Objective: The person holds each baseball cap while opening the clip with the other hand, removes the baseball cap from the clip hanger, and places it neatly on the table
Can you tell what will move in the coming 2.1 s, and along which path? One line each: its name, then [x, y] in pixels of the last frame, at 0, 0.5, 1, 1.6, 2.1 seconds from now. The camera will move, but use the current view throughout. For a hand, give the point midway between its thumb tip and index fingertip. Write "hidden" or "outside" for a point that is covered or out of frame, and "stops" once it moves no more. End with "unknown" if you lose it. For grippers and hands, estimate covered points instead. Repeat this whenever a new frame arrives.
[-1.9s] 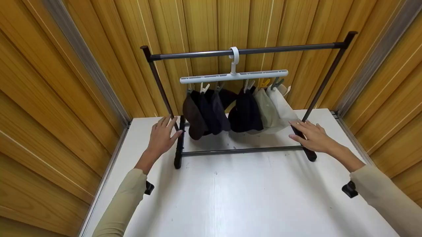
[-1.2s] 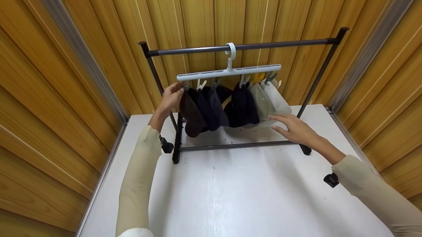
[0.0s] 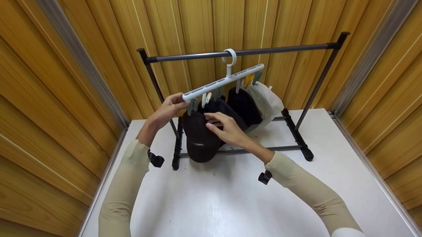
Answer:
brown baseball cap: [201, 137] [193, 136] [195, 138] [201, 137] [199, 141]
right hand: [209, 122] [200, 120] [198, 118] [200, 121] [195, 120]

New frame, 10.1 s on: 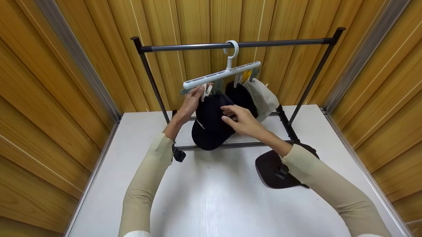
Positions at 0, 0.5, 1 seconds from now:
black cap with letter R: [211, 122] [213, 124] [224, 136]
right hand: [225, 116] [215, 106] [222, 114]

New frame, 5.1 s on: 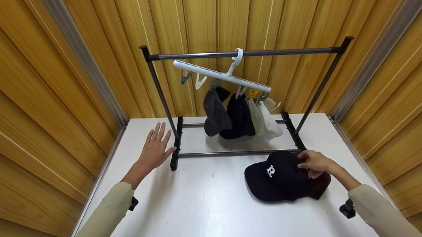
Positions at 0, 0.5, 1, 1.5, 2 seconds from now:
left hand: [177, 141] [191, 119] [209, 97] [216, 81] [217, 82]
right hand: [303, 164] [301, 153] [287, 132] [267, 128] [248, 117]

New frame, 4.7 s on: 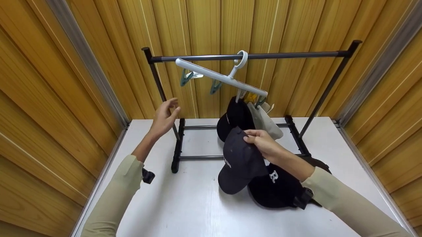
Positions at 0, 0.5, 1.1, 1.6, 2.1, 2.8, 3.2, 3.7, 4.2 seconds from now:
dark gray baseball cap: [240, 161] [241, 165] [245, 172] [247, 175] [253, 180] [259, 181] stops
left hand: [183, 106] [169, 131] [169, 147] [170, 150] unknown
right hand: [244, 139] [244, 147] [250, 157] [258, 163] [275, 170] [286, 172] [287, 170] [289, 160] [289, 151]

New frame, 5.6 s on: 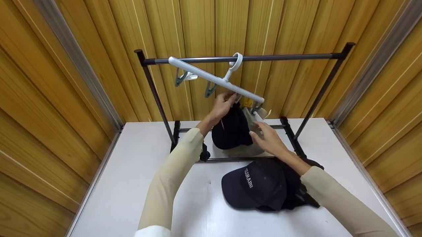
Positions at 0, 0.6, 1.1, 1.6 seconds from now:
black cap with small logo: [231, 128] [232, 131] [233, 134] [236, 138]
right hand: [256, 129] [246, 114] [241, 119] [243, 121]

